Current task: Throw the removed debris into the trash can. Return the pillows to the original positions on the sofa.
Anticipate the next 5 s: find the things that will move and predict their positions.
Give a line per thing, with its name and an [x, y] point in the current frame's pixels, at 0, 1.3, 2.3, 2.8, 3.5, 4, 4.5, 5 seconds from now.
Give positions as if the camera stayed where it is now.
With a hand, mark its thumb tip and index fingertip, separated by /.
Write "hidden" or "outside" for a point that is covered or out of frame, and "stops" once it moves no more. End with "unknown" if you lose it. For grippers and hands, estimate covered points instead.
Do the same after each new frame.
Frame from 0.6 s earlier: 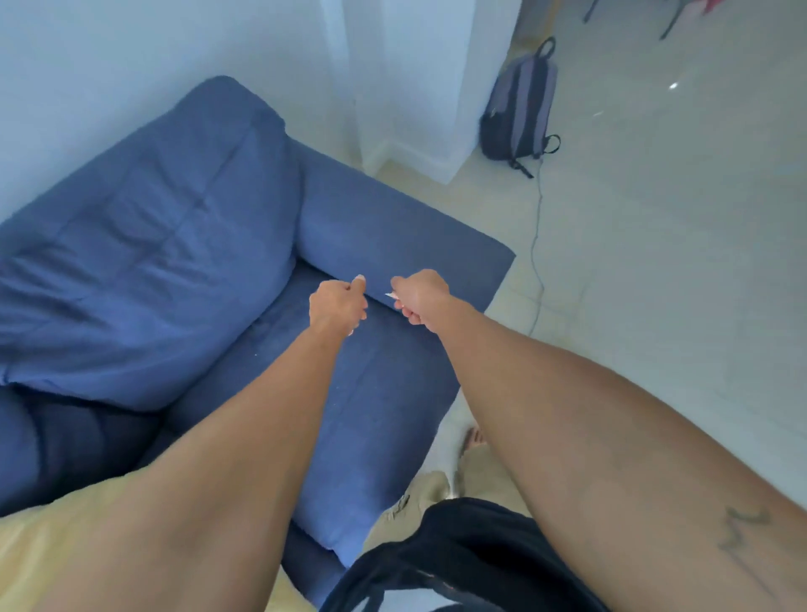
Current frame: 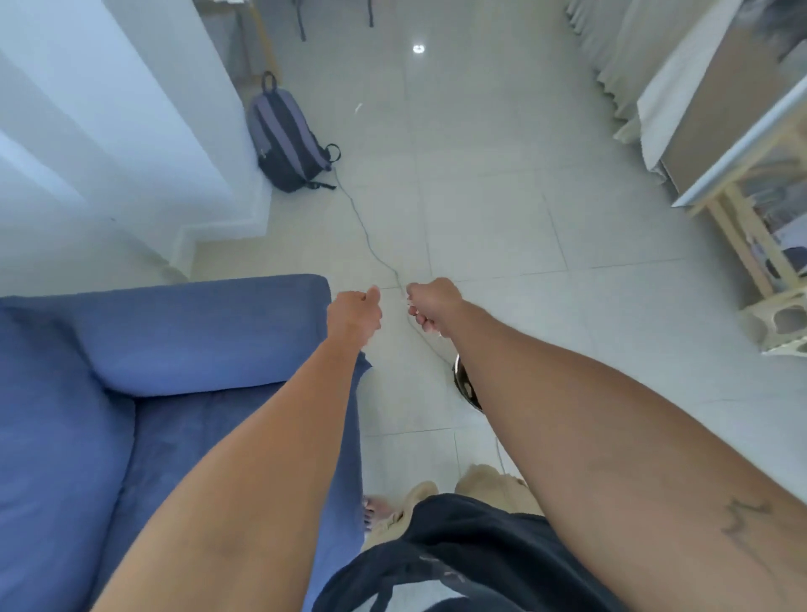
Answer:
pale debris scraps: [411, 308] [492, 393] [492, 393] [492, 393] hidden hidden hidden hidden
left hand: [369, 288]/[378, 320] [525, 330]/[514, 346] [487, 224]/[467, 248] [184, 271]/[189, 318] outside outside outside outside
right hand: [417, 300]/[413, 307] [551, 344]/[539, 352] [520, 228]/[518, 248] [250, 237]/[269, 256] outside outside outside outside

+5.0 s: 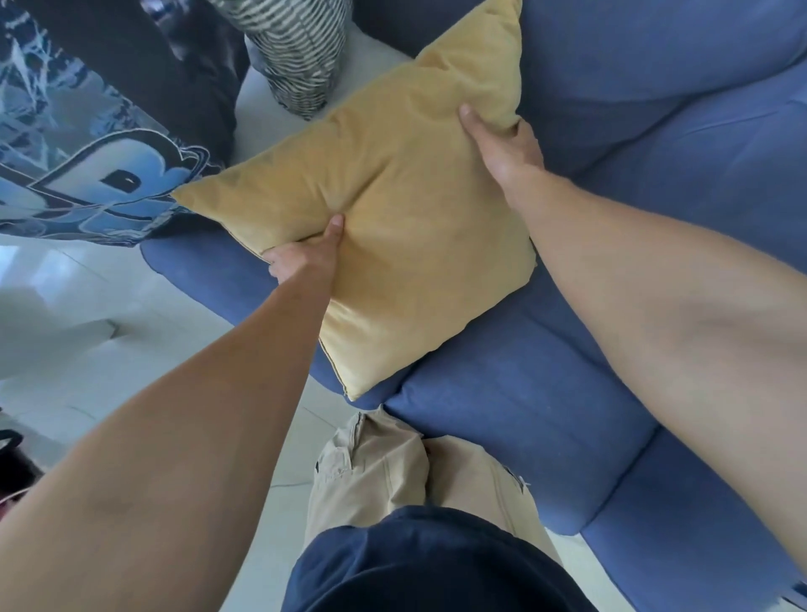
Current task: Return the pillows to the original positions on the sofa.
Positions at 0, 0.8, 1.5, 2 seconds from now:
yellow pillow: [391, 208] [419, 221] [651, 310] [681, 284]
left hand: [339, 211]/[285, 256] [382, 273]/[293, 289] outside/[713, 316] outside/[727, 278]
right hand: [462, 98]/[516, 123] [547, 214]/[553, 212] outside outside

